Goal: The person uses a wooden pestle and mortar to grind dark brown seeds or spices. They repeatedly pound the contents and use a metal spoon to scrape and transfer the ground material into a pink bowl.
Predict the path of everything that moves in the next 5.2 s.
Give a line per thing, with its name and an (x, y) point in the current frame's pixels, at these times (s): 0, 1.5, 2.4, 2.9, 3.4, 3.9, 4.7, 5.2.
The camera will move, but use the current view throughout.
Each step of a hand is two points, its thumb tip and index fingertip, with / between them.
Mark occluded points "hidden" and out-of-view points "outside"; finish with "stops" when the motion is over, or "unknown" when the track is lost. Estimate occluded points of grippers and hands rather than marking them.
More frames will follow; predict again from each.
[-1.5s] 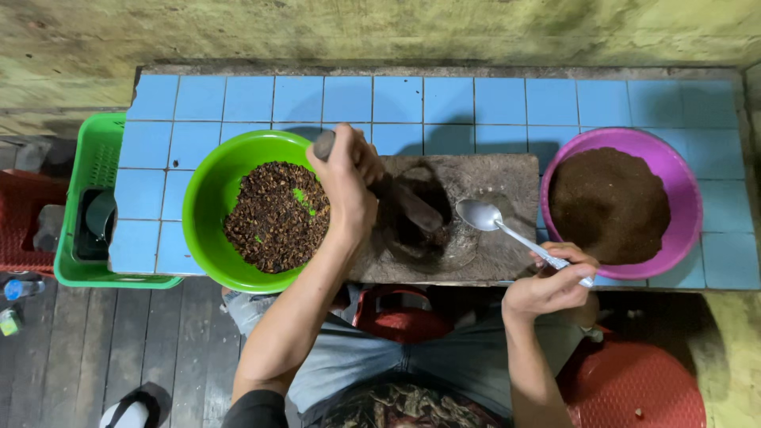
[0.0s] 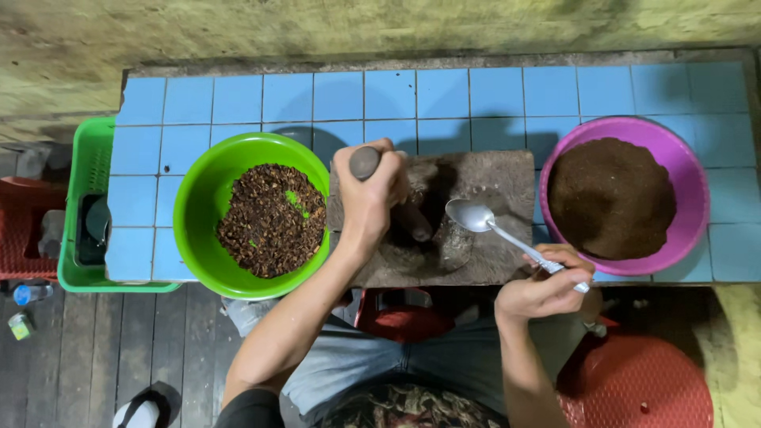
wooden pestle: (395, 199) (413, 217) (384, 195) (392, 209) (386, 217) (381, 213) (396, 220) (406, 210)
left hand: (404, 159)/(395, 189) (438, 193)/(421, 224) (391, 158)/(369, 195) (400, 175)/(391, 210) (403, 192)/(391, 224) (389, 184)/(386, 217) (436, 233)/(431, 217) (422, 217)/(410, 166)

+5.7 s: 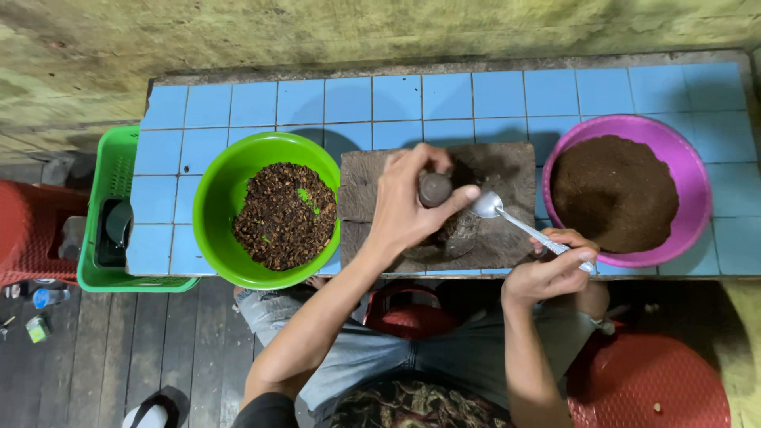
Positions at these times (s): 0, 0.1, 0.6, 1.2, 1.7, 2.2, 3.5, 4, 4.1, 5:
wooden pestle: (433, 199) (429, 196) (420, 180) (413, 200) (430, 197) (416, 186) (446, 201) (401, 196) (403, 192) (363, 204)
left hand: (478, 198)/(443, 173) (477, 191)/(475, 170) (435, 187)/(436, 145) (464, 192)/(448, 198) (462, 205)/(432, 191) (456, 183)/(446, 157) (465, 220)/(461, 177) (436, 164)/(432, 169) (445, 181)/(417, 165) (292, 155)/(311, 192)
right hand: (591, 249)/(549, 243) (590, 249)/(548, 242) (592, 250)/(551, 244) (596, 252)/(555, 245) (594, 251)/(552, 246) (594, 247)/(552, 241) (592, 240)/(548, 237) (591, 244)/(550, 239) (590, 246)/(550, 240) (569, 226)/(545, 230)

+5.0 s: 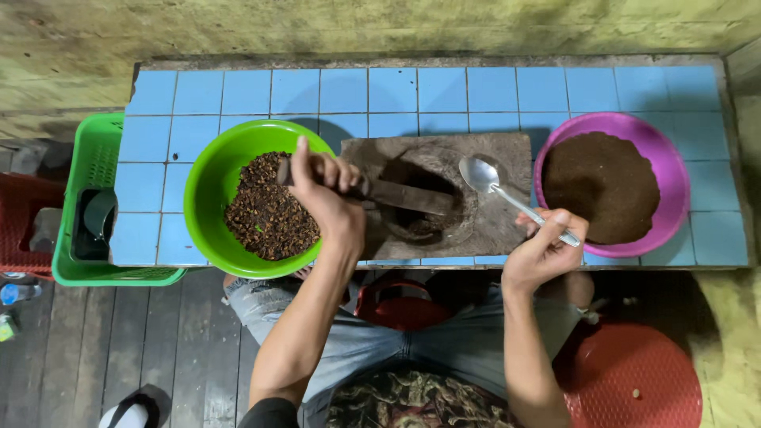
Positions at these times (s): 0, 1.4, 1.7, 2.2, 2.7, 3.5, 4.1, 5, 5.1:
wooden pestle: (369, 188) (341, 196) (339, 194) (339, 194) (341, 194) (344, 191) (342, 182) (335, 166) (335, 166)
metal spoon: (516, 202) (468, 207) (460, 208) (454, 197) (459, 187) (462, 173) (462, 174) (445, 188) (444, 197)
left hand: (299, 137)/(317, 175) (248, 181)/(275, 203) (246, 182)/(272, 203) (246, 182)/(273, 202) (246, 189)/(273, 205) (245, 188)/(272, 203) (243, 177)/(269, 195) (239, 165)/(265, 180) (242, 164)/(266, 180)
right hand: (567, 212)/(542, 217) (489, 207)/(470, 218) (476, 208)/(463, 222) (466, 196)/(454, 209) (451, 204)/(444, 200) (459, 189)/(449, 184) (466, 193)/(455, 185) (455, 206)/(445, 202) (456, 210)/(448, 207)

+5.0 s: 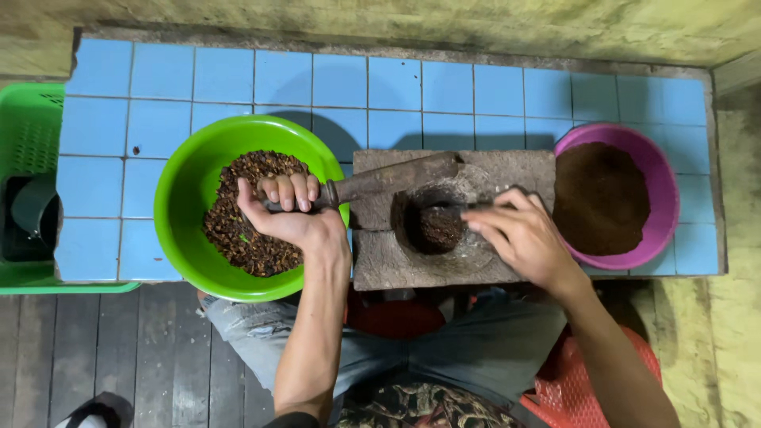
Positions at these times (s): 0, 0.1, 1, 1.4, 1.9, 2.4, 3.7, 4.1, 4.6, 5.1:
metal spoon: (467, 208) (467, 218) (463, 236) (466, 230) (469, 208) (500, 214) (467, 200) (476, 228) (494, 199) (469, 204)
left hand: (240, 184)/(272, 203) (243, 182)/(273, 203) (251, 178)/(274, 201) stops
right hand: (478, 228)/(466, 222) (481, 234)/(470, 228) (467, 266)/(460, 256) (477, 240)/(473, 239) (474, 214)/(471, 214) (508, 233)/(505, 228) (476, 211)/(471, 208) (497, 250)/(485, 240) (498, 220)/(490, 210) (457, 227)/(446, 219)

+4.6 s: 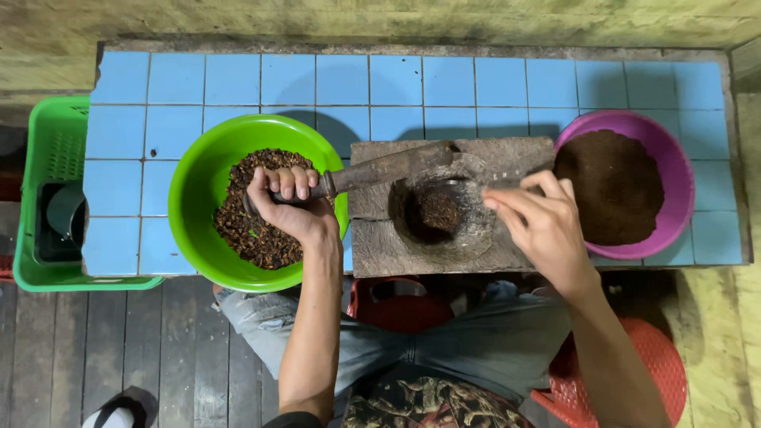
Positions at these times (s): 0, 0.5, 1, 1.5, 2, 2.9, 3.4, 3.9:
wooden pestle: (350, 178) (349, 177) (349, 179) (348, 178) (351, 177) (354, 177) (382, 184) (440, 209)
metal spoon: (487, 185) (463, 191) (471, 215) (471, 188) (474, 181) (467, 211) (561, 212) (554, 202)
left hand: (255, 169)/(273, 192) (254, 171)/(272, 191) (256, 171)/(273, 193) (256, 170)/(272, 192) (257, 170)/(274, 192) (249, 171)/(272, 193) (312, 161)/(323, 196) (458, 194)/(441, 223)
right hand: (493, 206)/(485, 196) (452, 214)/(441, 207) (487, 221)/(486, 219) (477, 204)/(468, 197) (470, 202)/(460, 192) (476, 222)/(469, 217) (603, 223)/(585, 220) (600, 223)/(576, 216)

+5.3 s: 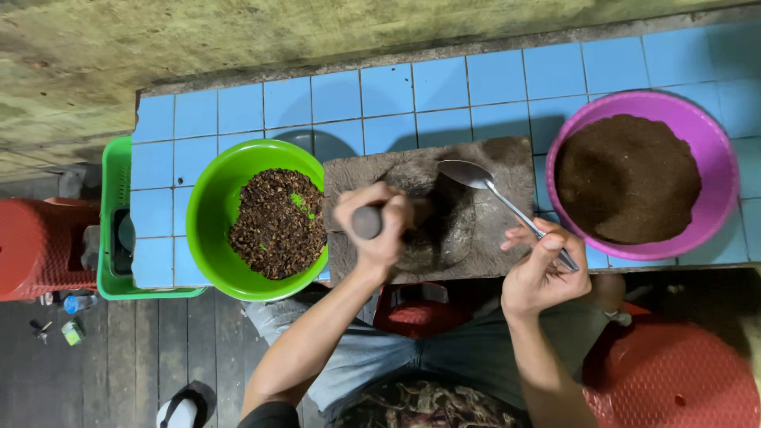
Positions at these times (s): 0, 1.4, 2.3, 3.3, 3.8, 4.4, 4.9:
wooden pestle: (390, 216) (377, 224) (376, 240) (372, 233) (354, 218) (361, 222) (371, 233)
left hand: (401, 194)/(397, 224) (379, 200)/(382, 234) (375, 220)/(378, 252) (359, 211)/(367, 246) (315, 190)/(320, 224) (353, 204)/(359, 229) (376, 214)/(374, 246)

